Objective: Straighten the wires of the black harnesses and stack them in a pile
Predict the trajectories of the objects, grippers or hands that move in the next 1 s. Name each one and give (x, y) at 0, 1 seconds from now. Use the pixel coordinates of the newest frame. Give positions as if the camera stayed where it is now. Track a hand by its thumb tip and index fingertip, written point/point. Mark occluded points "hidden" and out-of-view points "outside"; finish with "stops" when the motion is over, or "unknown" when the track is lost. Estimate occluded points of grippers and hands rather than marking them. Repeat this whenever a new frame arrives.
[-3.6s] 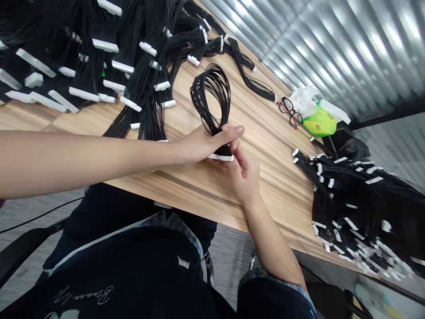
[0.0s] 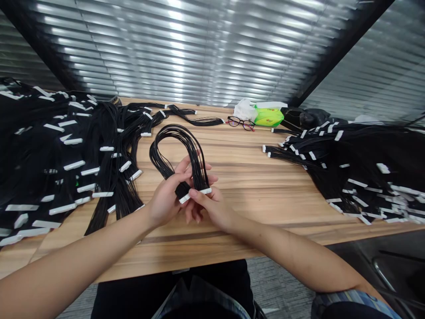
black wire harness with white connectors: (178, 149) (203, 152)
left hand: (195, 172)/(199, 153) (202, 187)/(199, 195)
right hand: (187, 189)/(185, 208) (212, 175)/(212, 201)

